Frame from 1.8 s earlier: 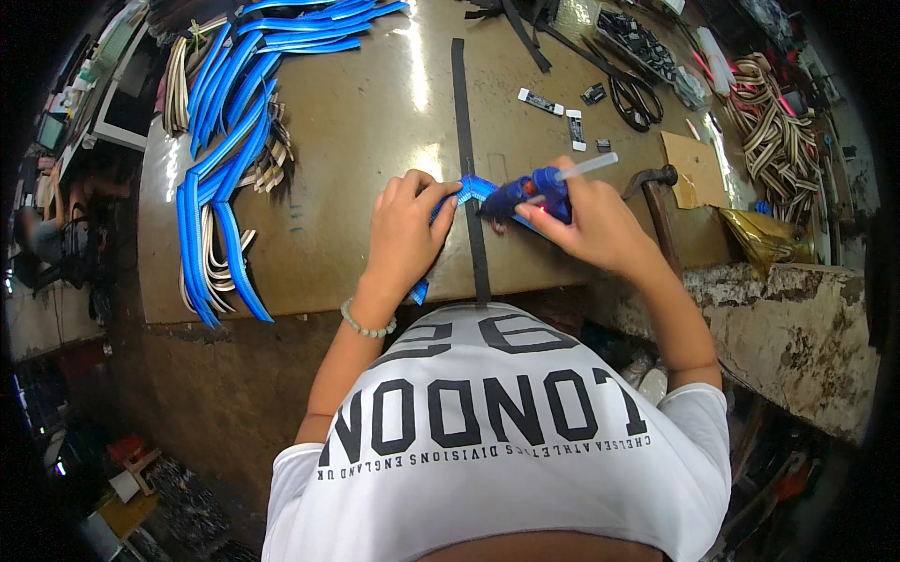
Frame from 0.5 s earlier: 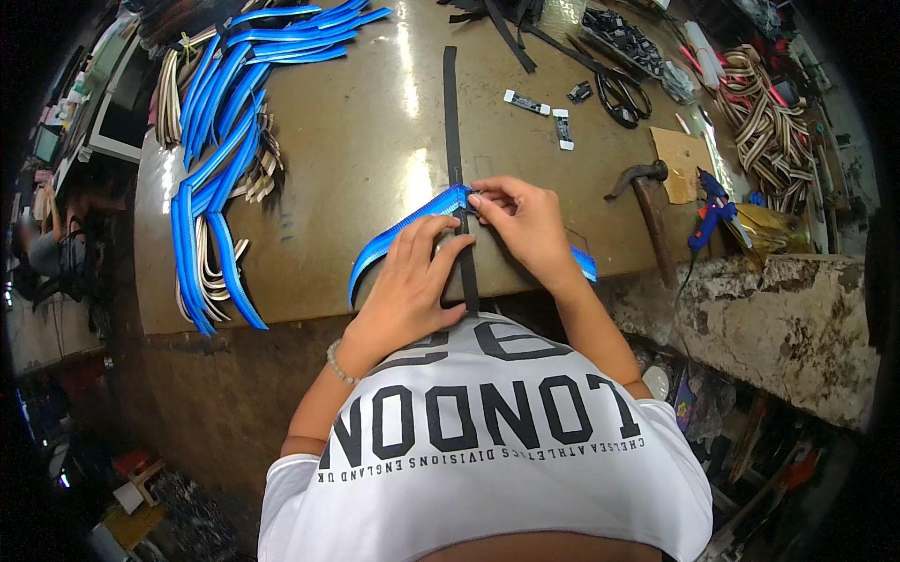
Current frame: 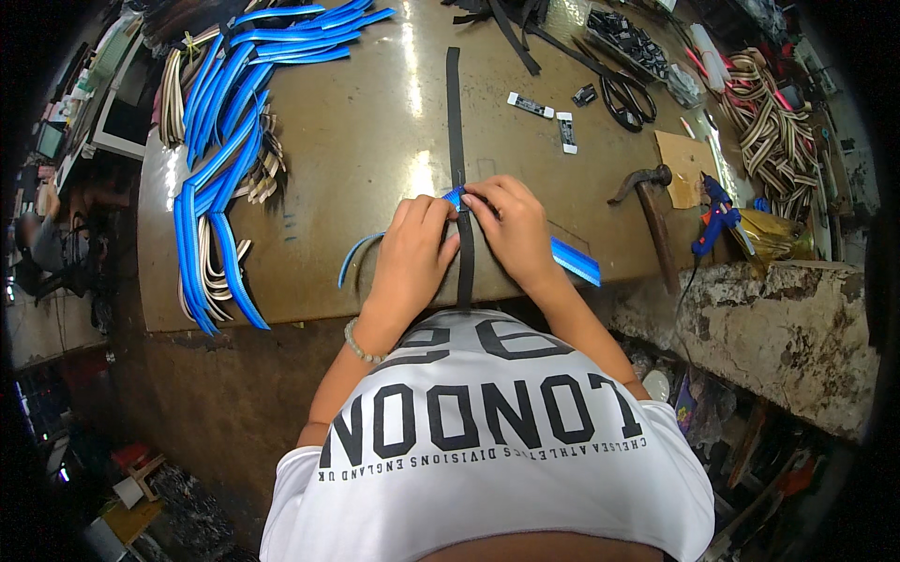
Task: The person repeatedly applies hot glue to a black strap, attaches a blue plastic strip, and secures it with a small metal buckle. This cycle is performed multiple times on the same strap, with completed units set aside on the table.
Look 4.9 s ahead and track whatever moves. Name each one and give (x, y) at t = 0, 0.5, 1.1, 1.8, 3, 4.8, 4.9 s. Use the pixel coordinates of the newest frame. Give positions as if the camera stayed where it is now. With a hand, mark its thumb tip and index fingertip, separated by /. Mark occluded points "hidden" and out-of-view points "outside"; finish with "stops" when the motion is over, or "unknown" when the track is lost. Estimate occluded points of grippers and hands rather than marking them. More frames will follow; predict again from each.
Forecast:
blue V-shaped strip: (458, 198) (459, 206) (466, 200) (461, 203) (441, 171) (470, 205) (467, 203)
black fabric strap: (458, 178) (458, 171) (458, 154) (456, 151) (465, 135) (472, 236) (472, 239)
claw hammer: (652, 214) (652, 214) (652, 214) (640, 203) (670, 204) stops
left hand: (454, 240)/(449, 213) (458, 209)/(441, 200) (462, 212)/(457, 188) (424, 236)/(425, 221) (462, 208)/(471, 212) (450, 198)/(453, 167) (447, 198)/(452, 169)
right hand: (471, 200)/(473, 189) (473, 206)/(471, 183) (482, 175)/(480, 152) (628, 209)/(646, 205) (450, 179)/(455, 198) (485, 242)/(472, 222) (487, 248)/(474, 232)

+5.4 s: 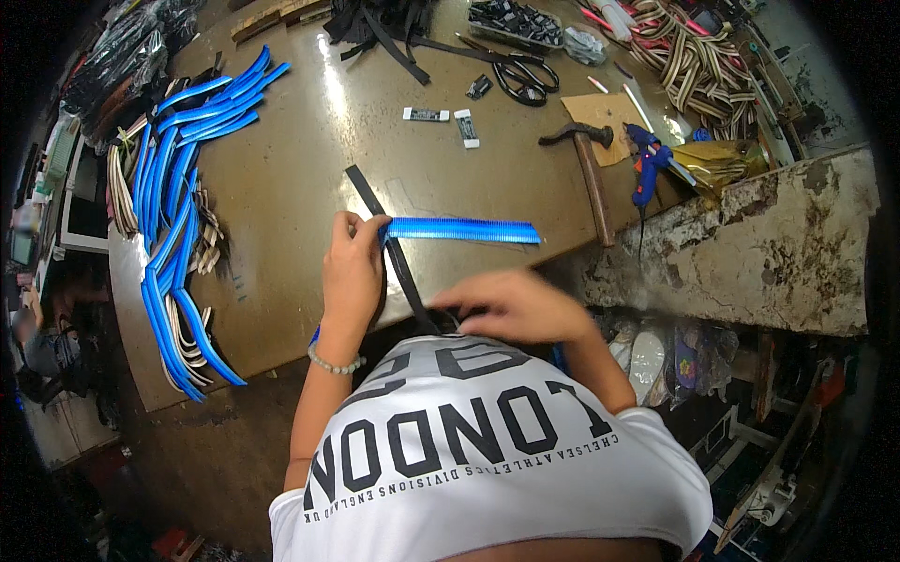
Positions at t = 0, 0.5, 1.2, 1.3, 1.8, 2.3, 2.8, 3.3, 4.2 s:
blue hot glue gun: (650, 159) (582, 102) (443, 222) (475, 193) (633, 163) (685, 148) (649, 141) stops
black fabric strap: (398, 260) (387, 244) (387, 248) (387, 247) (388, 242) (389, 244) (388, 240) (372, 243) (372, 243)
black and white label strip: (467, 128) (467, 128) (467, 128) (467, 128) (467, 128) (467, 128) (467, 128) (382, 219) (323, 282)
left hand: (373, 237)/(382, 219) (371, 241)/(366, 226) (373, 243)/(370, 226) (372, 244)/(370, 227) (371, 246)/(370, 227) (371, 248)/(370, 228) (370, 247)/(369, 226) (375, 224)/(387, 224) (319, 246)/(322, 234)
right hand: (482, 306)/(475, 293) (586, 123)/(585, 116) (450, 233)/(459, 203) (499, 201)/(504, 181) (645, 178)/(648, 173) (669, 161)/(671, 162) (531, 138)/(548, 141) (411, 251)/(402, 215) (393, 258)/(379, 247)

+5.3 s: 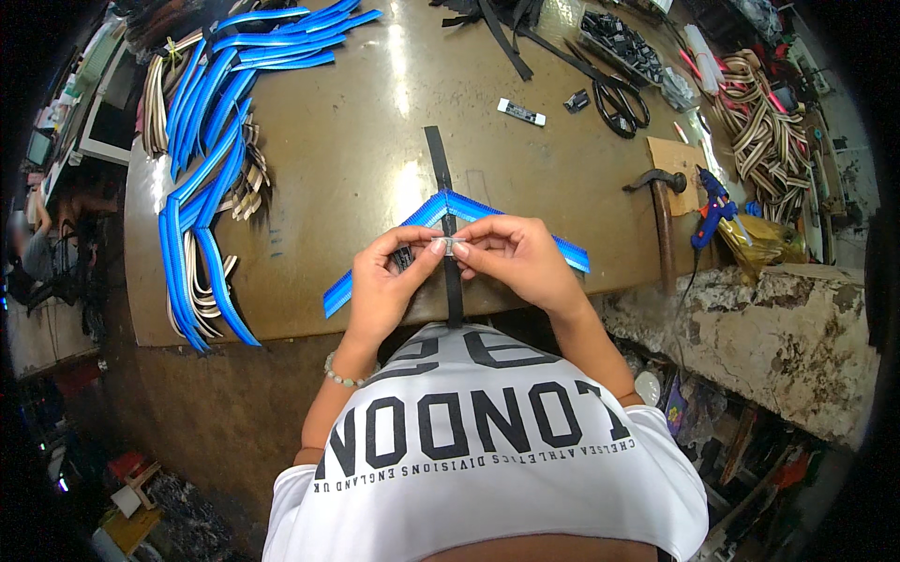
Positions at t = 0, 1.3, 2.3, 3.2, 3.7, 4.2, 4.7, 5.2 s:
blue V-shaped strip: (446, 201) (451, 204) (454, 204) (448, 207) outside (251, 16) hidden hidden
black fabric strap: (450, 230) (452, 236) (436, 145) (444, 141) outside hidden hidden hidden
claw hammer: (662, 216) (662, 216) (657, 196) (565, 200) (645, 194) (627, 192) (627, 189) (616, 215)
small label tag: (449, 246) (446, 203) (440, 204) (442, 210) hidden hidden hidden hidden
black fabric strap: hidden hidden hidden hidden hidden hidden (455, 41) (417, 147)
left hand: (438, 245)/(435, 240) (434, 214)/(431, 206) (441, 207)/(437, 187) (437, 222)/(424, 209) (232, 9)/(231, 3) outside (448, 66)/(432, 65) (426, 250)/(422, 251)
right hand: (457, 249)/(447, 243) (462, 231)/(457, 216) (646, 188)/(674, 177) (574, 211)/(578, 193) (639, 210)/(652, 204) (622, 212)/(637, 202) (615, 195)/(636, 181) (421, 165)/(408, 171)

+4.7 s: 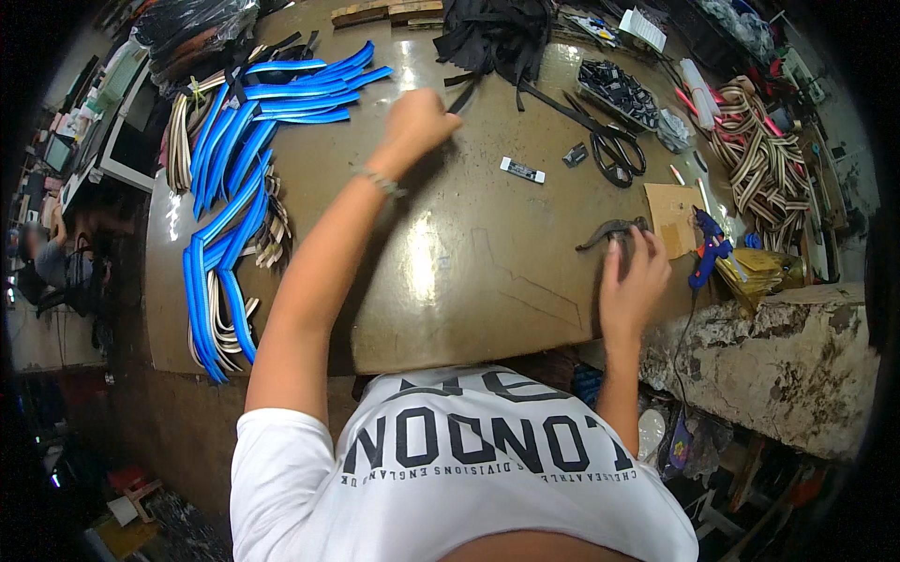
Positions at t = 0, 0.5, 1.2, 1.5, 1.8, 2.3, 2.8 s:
blue hot glue gun: (710, 244) (710, 244) (710, 244) (712, 243) (690, 202) (501, 245) (485, 231)
claw hammer: (619, 242) (605, 270) stops
black fabric strap: (461, 98) (426, 207) (436, 238) stops
left hand: (455, 123)/(441, 122) (434, 302)/(430, 303) (445, 333)/(443, 305) (445, 335)/(443, 302) stops
right hand: (610, 245)/(631, 230) (429, 224)/(418, 228) (483, 148)/(497, 126) (696, 259)/(717, 274) (673, 217)/(686, 209) (504, 262)/(515, 215) (502, 249)/(497, 218)

